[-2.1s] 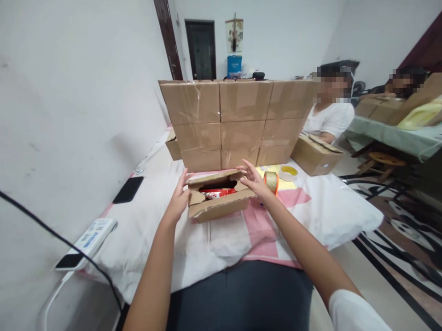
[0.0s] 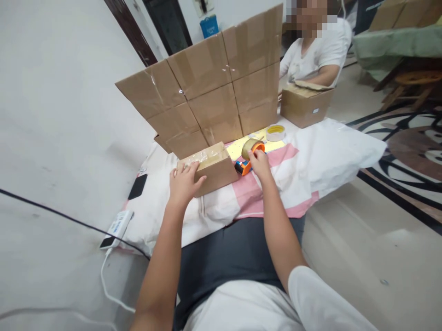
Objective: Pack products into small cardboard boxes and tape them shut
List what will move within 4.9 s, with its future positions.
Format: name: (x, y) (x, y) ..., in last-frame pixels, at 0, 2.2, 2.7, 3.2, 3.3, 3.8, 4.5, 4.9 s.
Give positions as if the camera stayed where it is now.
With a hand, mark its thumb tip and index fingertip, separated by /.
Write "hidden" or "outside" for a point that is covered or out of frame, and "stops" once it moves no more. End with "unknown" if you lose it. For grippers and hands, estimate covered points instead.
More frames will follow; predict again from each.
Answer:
small cardboard box: (209, 169) (200, 173) stops
orange and blue tape dispenser: (250, 155) hidden (246, 173) stops
strip of clear tape: hidden (247, 204) hidden hidden hidden (239, 197) (239, 213) (238, 208)
left hand: (206, 177)/(202, 164) (238, 217)/(247, 214) (242, 200)/(231, 188) (243, 200)/(238, 196) (243, 202)/(240, 201) (241, 204)/(238, 207) (239, 204)/(237, 212) (238, 201)/(237, 207)

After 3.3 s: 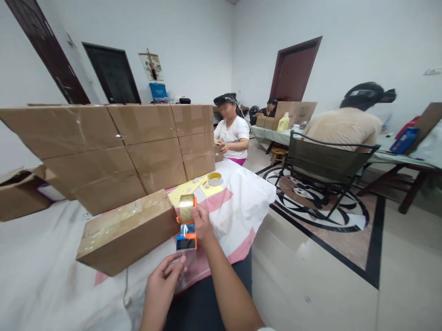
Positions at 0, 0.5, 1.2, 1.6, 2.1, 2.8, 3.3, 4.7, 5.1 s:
orange and blue tape dispenser: (186, 222) (188, 220) (187, 221) (192, 219) (192, 214) (187, 223) (194, 223) (197, 199) (197, 199)
strip of clear tape: hidden (181, 251) (181, 274) (181, 266) (173, 261) (170, 271) (158, 277) (107, 221) (125, 213)
left hand: (186, 257)/(183, 256) (184, 260)/(180, 266) (182, 261)/(179, 274) (181, 257)/(179, 266) (171, 259)/(170, 270) (171, 262)/(173, 268) (150, 274)/(152, 285) (113, 248)/(91, 222) (133, 240)/(128, 214)
right hand: (192, 207)/(188, 215) (193, 207)/(189, 214) (195, 209)/(193, 218) (201, 204)/(199, 215) (193, 210)/(192, 216) (186, 208)/(185, 213) (197, 206)/(186, 224) (106, 215)/(122, 214) (118, 207)/(133, 208)

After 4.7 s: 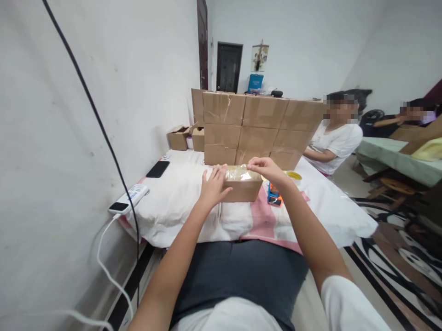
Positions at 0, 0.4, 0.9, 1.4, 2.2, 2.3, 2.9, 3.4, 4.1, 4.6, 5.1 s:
small cardboard box: (238, 183) (237, 182) (237, 183) (238, 182) (236, 183) (237, 182) (239, 180) (228, 176) (224, 182) (225, 182) (225, 178)
left hand: (229, 188)/(226, 168) (237, 190)/(241, 173) (239, 194)/(242, 177) (239, 192)/(236, 173) (244, 193)/(244, 177) (243, 192)/(245, 177) (244, 184)/(247, 179) (234, 185)/(239, 180) (236, 190)/(237, 185) (235, 188)/(237, 185) (233, 187)/(236, 184)
right hand: (246, 167)/(248, 171) (235, 166)/(240, 171) (236, 167)/(241, 171) (246, 157)/(248, 164) (238, 170)/(245, 165) (240, 167)/(250, 162) (294, 170)/(295, 175) (284, 174)/(286, 176) (276, 171)/(278, 172) (276, 172)/(279, 174) (280, 165)/(281, 170)

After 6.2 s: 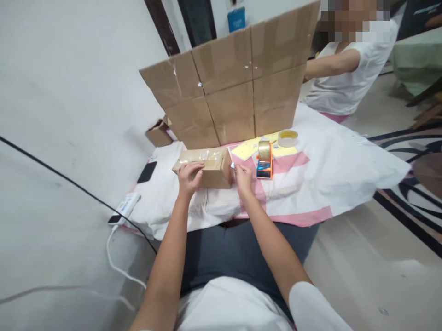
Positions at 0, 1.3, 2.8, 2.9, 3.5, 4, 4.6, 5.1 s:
small cardboard box: (204, 168) (206, 167) (202, 169) (200, 168) (199, 170) (198, 169) (198, 170) (201, 158)
small white sticker: (233, 165) (229, 171) (221, 180) (219, 181) hidden hidden hidden hidden
left hand: (201, 169)/(203, 168) (202, 170)/(203, 167) (223, 183)/(200, 167) (221, 182)/(202, 167) (219, 183)/(201, 172) (218, 183)/(201, 172) (218, 183)/(202, 172) (223, 181)/(205, 168)

